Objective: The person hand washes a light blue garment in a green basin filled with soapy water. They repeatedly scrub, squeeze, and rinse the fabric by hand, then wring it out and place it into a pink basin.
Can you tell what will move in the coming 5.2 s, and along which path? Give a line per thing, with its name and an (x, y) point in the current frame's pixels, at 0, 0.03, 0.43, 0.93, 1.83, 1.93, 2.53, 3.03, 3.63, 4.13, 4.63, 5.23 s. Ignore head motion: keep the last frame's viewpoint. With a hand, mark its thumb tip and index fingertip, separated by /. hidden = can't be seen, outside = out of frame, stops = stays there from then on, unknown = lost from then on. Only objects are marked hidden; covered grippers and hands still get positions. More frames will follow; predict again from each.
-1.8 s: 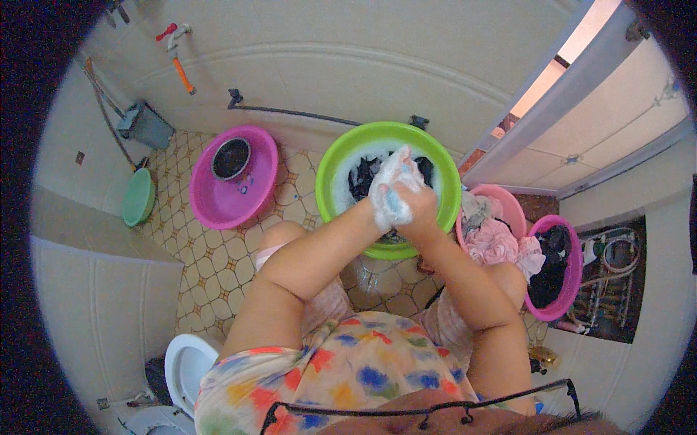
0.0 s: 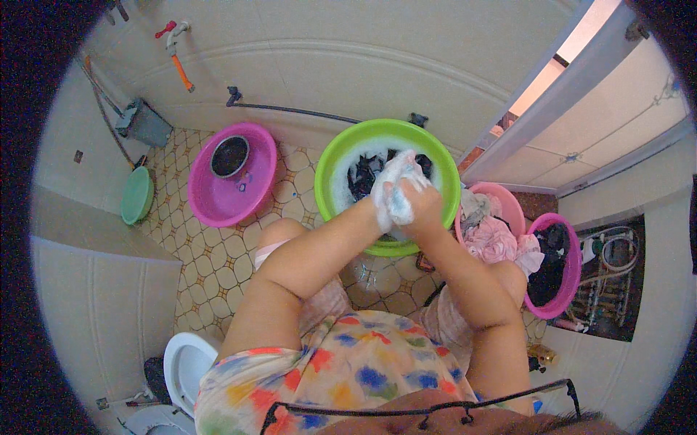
light blue garment: (397, 199) (397, 199) (395, 200) (429, 189) (421, 189) (417, 191) (425, 202) (430, 196) (417, 205) (410, 204) (397, 204) (412, 204)
left hand: (407, 156)/(418, 166) (406, 156)/(417, 167) (409, 154)/(416, 169) (412, 155)/(434, 165) (383, 145)/(402, 149) (380, 145)/(400, 149) (413, 185)/(414, 177) (409, 161)/(428, 168) (424, 158)/(439, 169) (415, 166)/(433, 169) (407, 169)/(415, 172) (422, 175)/(436, 179)
right hand: (400, 184)/(407, 182) (397, 188)/(404, 183) (389, 205)/(396, 192) (479, 142)/(469, 147) (479, 166)/(480, 161) (467, 175)/(465, 168) (477, 174)/(456, 174) (482, 159)/(473, 160) (419, 166)/(426, 165) (400, 184)/(404, 177) (387, 196)/(396, 190) (404, 180)/(411, 181)

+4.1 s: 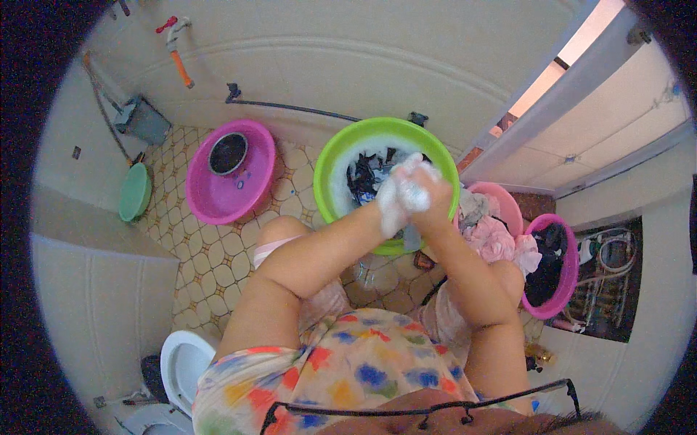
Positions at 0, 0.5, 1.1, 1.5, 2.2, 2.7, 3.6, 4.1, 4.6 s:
light blue garment: (411, 201) (397, 201) (413, 201) (401, 197) (431, 200) stops
left hand: (416, 164)/(434, 167) (408, 167)/(416, 170) (423, 173)/(436, 177) (418, 164)/(430, 169) (439, 175)/(450, 174) (440, 175)/(451, 177) (429, 169)/(441, 173) (428, 174)/(436, 174) (432, 171)/(445, 175)
right hand: (401, 181)/(405, 175) (388, 192)/(397, 186) (406, 176)/(412, 178) (394, 187)/(405, 185) (438, 153)/(441, 163) (433, 157)/(438, 170) (428, 162)/(434, 165) (432, 162)/(437, 157) (430, 165)/(431, 163)

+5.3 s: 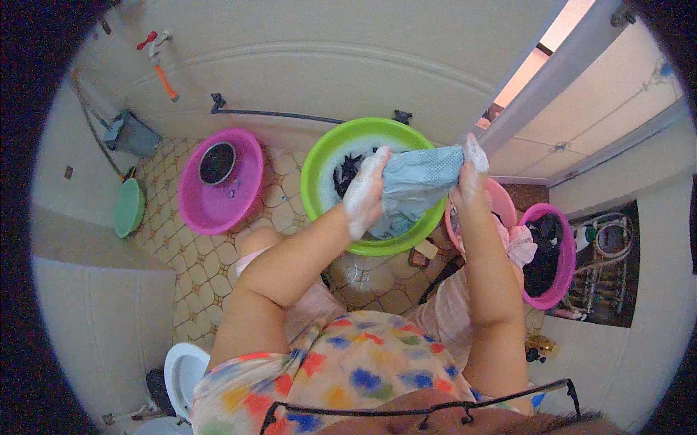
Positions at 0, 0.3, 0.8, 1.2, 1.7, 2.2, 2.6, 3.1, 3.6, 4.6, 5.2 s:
light blue garment: (415, 185) (415, 191) (411, 189) (391, 190) (403, 194) (418, 187) (387, 202) (394, 199) (408, 197) (409, 197) (370, 218)
left hand: (389, 151)/(414, 156) (394, 157)/(407, 165) (391, 152)/(402, 153) (372, 147)/(390, 150) (398, 174)/(401, 168) (404, 168)/(407, 157) (389, 156)/(405, 165) (397, 162)/(408, 171) (415, 161)/(428, 165) (414, 162)/(422, 167) (372, 184)/(367, 186)
right hand: (468, 141)/(458, 136) (468, 144)/(457, 148) (457, 152)/(451, 154) (426, 186)/(427, 168) (454, 168)/(447, 167) (459, 152)/(452, 151) (385, 187)/(387, 184) (391, 173)/(396, 175) (404, 167)/(405, 161) (411, 154)/(413, 152) (376, 203)/(379, 204)

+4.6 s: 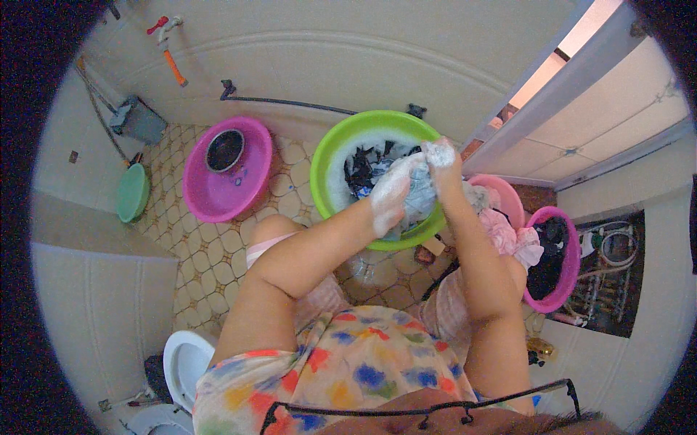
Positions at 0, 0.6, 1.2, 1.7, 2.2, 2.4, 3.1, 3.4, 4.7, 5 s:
light blue garment: (418, 194) (377, 213) (382, 203) (385, 204) (387, 184) (388, 180) (388, 192) (408, 195) (391, 183) (408, 192)
left hand: (425, 159)/(433, 164) (381, 179)/(376, 180) (374, 169)/(382, 157) (379, 166)/(381, 157) (376, 146)/(375, 145) (372, 135)/(385, 141) (394, 138)/(409, 145) (416, 138)/(432, 143) (383, 142)/(390, 139) (391, 183)/(394, 170)
right hand: (421, 150)/(423, 148) (383, 197)/(386, 198) (395, 174)/(400, 160) (403, 173)/(402, 165) (423, 147)/(422, 145) (422, 139)/(419, 138) (382, 158)/(392, 165) (413, 135)/(418, 140) (436, 168)/(433, 162) (459, 155)/(450, 154)

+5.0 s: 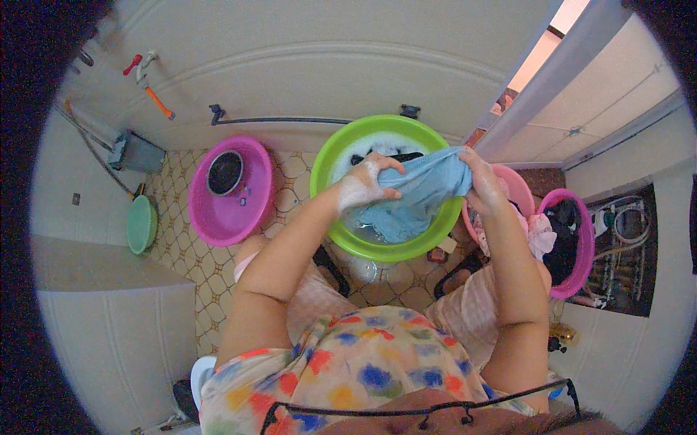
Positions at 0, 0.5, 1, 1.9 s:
left hand: (396, 187)/(397, 174) (384, 148)/(390, 146) (403, 164)/(403, 161) (405, 161)/(423, 152)
right hand: (461, 151)/(452, 151) (446, 162)/(440, 155) (453, 143)/(442, 147) (412, 142)/(424, 141)

